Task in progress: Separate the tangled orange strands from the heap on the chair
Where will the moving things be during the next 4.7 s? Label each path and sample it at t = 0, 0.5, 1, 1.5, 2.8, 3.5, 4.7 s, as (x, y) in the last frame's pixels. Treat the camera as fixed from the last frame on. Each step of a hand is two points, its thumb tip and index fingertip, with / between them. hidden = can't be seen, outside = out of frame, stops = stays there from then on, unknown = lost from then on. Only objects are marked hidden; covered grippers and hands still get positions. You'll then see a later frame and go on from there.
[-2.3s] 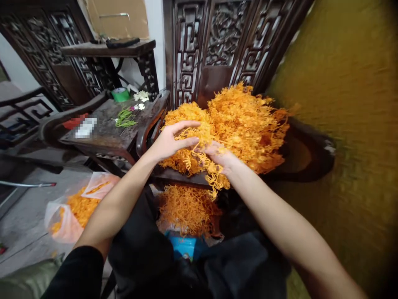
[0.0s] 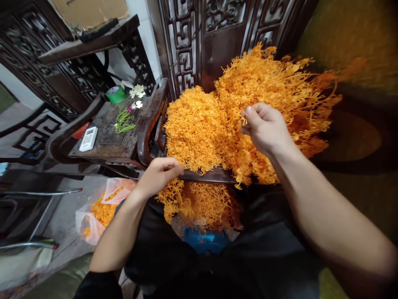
tangled orange branching sprig: (174, 195) (184, 183) (189, 167) (190, 160) (192, 186) (199, 175) (194, 171)
left hand: (186, 170)/(181, 178) (180, 149)/(179, 153) (189, 156)/(187, 144) (183, 155)/(180, 146) (205, 155)/(198, 160) (199, 153)/(195, 162) (192, 148)/(195, 144)
right hand: (233, 114)/(239, 122) (188, 96)/(189, 100) (181, 155)/(181, 151) (217, 121)/(215, 121) (246, 94)/(231, 111) (206, 135)/(194, 127) (196, 151)/(196, 149)

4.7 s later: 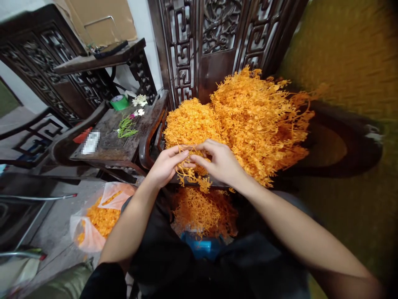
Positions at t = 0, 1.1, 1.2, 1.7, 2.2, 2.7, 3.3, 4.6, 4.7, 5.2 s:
tangled orange branching sprig: (192, 172) (192, 161) (186, 169) (188, 157) (181, 152) (172, 159) (180, 163) (171, 184) (177, 182) (186, 177)
left hand: (190, 151)/(192, 148) (193, 152)/(185, 147) (197, 154)/(187, 147) (180, 138)/(185, 141) (169, 133)/(175, 144) (150, 132)/(154, 141) (155, 132)/(160, 142) (188, 148)/(181, 149) (190, 146)/(183, 150) (196, 155)/(186, 158)
right hand: (193, 154)/(194, 153) (203, 139)/(207, 137) (203, 137)/(206, 132) (203, 141)/(201, 141) (187, 154)/(186, 155) (204, 141)/(205, 142) (188, 163)/(179, 152) unknown

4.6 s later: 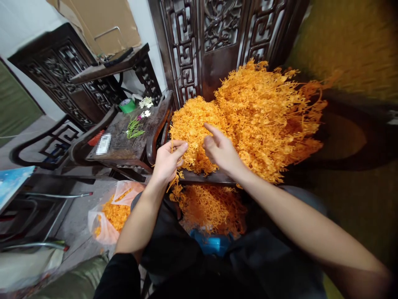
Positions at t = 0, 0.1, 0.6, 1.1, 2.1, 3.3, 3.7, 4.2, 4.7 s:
tangled orange branching sprig: (177, 179) (183, 177) (190, 172) (185, 172) (179, 164) (174, 171) (189, 167) (220, 168) (185, 183)
left hand: (192, 143)/(186, 146) (193, 142)/(187, 146) (199, 150)/(191, 153) (192, 145)/(188, 148) (181, 137)/(178, 140) (153, 157)/(150, 159) (192, 195)/(198, 197) (166, 166)/(174, 162) (184, 154)/(182, 164)

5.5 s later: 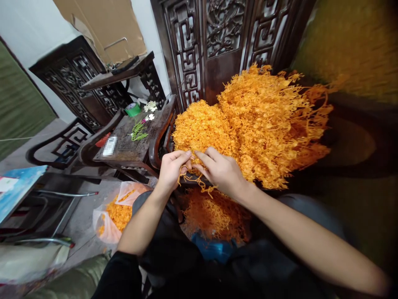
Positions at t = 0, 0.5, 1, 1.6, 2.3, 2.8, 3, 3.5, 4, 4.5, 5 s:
tangled orange branching sprig: (198, 177) (189, 180) (192, 182) (198, 184) (225, 190) (209, 176) (203, 173) (202, 183) (219, 189) (265, 185) (235, 168)
left hand: (193, 150)/(191, 163) (189, 151)/(184, 165) (190, 162)/(187, 173) (197, 165)/(196, 172) (210, 192)/(207, 193) (208, 165)/(200, 160) (203, 161)/(196, 157) (205, 162)/(197, 161) (200, 155)/(202, 153) (190, 128)/(189, 129) (195, 119)/(198, 115)
right hand: (194, 165)/(194, 150) (195, 170)/(186, 162) unknown

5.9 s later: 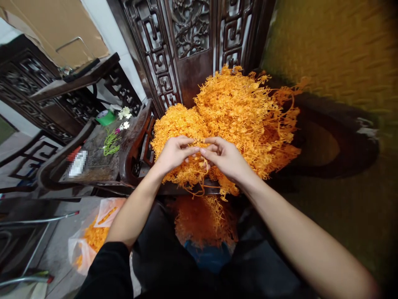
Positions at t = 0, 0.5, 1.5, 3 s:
tangled orange branching sprig: (208, 179) (210, 174) (216, 180) (190, 182)
left hand: (204, 150)/(198, 151) (199, 150)/(199, 151) (206, 162)/(205, 165) (186, 172)/(189, 174)
right hand: (198, 151)/(202, 146) (198, 152)/(202, 148) (202, 161)/(204, 158) (192, 178)/(197, 181)

